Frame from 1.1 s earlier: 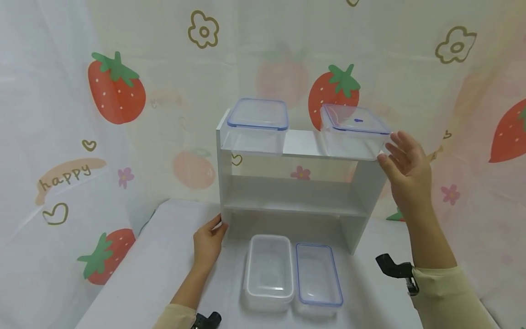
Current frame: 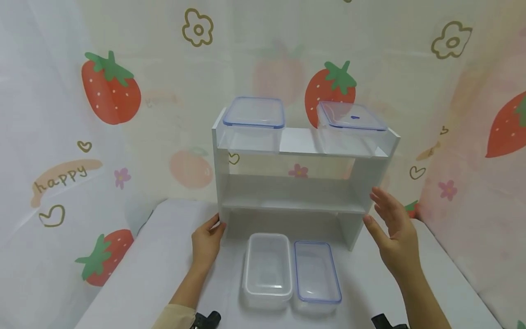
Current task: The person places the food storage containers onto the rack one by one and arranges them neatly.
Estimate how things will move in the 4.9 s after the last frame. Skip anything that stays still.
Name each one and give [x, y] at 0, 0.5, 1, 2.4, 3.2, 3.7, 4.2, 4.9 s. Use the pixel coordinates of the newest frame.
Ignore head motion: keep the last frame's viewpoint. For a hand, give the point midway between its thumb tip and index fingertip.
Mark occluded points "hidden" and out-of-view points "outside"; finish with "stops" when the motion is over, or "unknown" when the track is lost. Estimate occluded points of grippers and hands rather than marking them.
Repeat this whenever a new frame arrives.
right hand: [358, 202] [345, 229] [335, 248] [317, 277] [315, 278] [315, 277] [317, 275] [321, 271]

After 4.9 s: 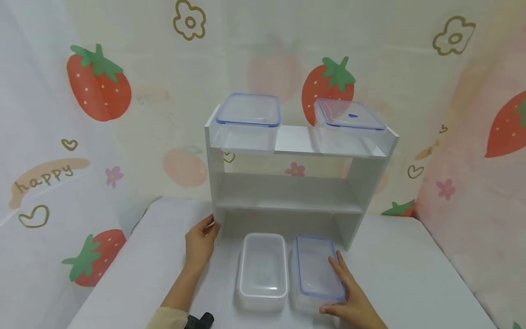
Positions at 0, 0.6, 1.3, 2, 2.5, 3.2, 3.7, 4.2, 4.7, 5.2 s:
small clear container with blue-rimmed lid: [317, 271] [324, 265] [321, 256] [315, 243] [304, 232] [292, 222] [284, 219] [279, 214] [271, 211] [262, 205]
right hand: [317, 273] [325, 269] [322, 263] [316, 249] [305, 238] [293, 229] [287, 225] [282, 220] [273, 215] [264, 209]

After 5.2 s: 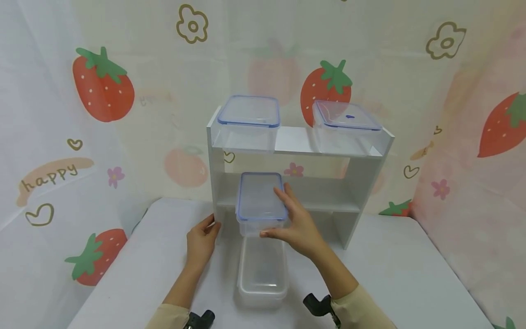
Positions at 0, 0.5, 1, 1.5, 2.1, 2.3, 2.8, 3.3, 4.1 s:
small clear container with blue-rimmed lid: [262, 203] [253, 199] [250, 195] [244, 193] [241, 188] [242, 186] [242, 183] stops
right hand: [264, 207] [257, 202] [254, 198] [248, 195] [246, 191] [247, 189] [246, 186] unknown

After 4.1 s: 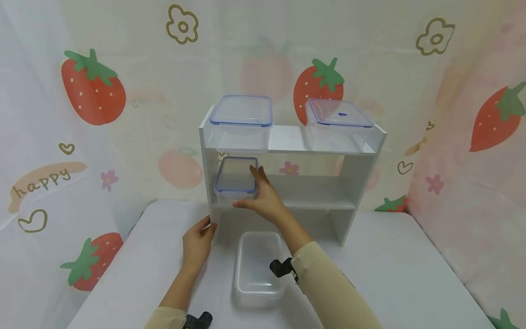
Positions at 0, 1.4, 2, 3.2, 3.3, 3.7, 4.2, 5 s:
right hand: [241, 183] [254, 202] [259, 229] [262, 266] [262, 268] [262, 271] unknown

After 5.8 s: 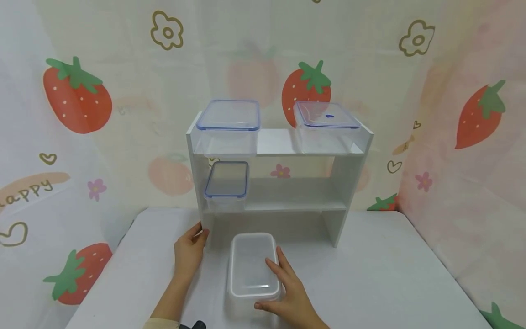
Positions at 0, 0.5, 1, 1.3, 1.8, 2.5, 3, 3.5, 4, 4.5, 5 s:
clear container with white lid: [254, 271] [251, 270] [247, 266] [246, 260] [250, 251] [264, 243] [280, 235] [294, 225] [308, 215] [314, 203] [316, 195]
right hand: [258, 274] [256, 274] [253, 272] [252, 266] [256, 258] [272, 251] [287, 241] [300, 232] [312, 220] [317, 208] [318, 200]

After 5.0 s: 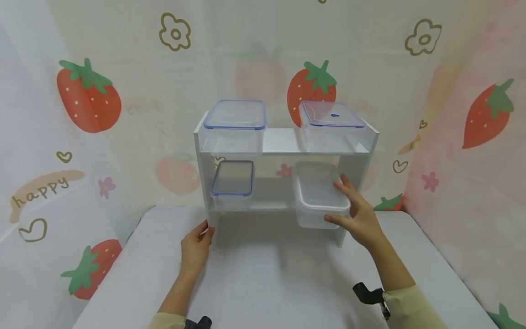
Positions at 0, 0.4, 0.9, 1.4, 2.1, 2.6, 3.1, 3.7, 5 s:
clear container with white lid: [321, 194] [321, 189] [319, 185] stops
right hand: [323, 199] [322, 193] [321, 188] [320, 186] [320, 185] [321, 183] [323, 182] [326, 183] [334, 193]

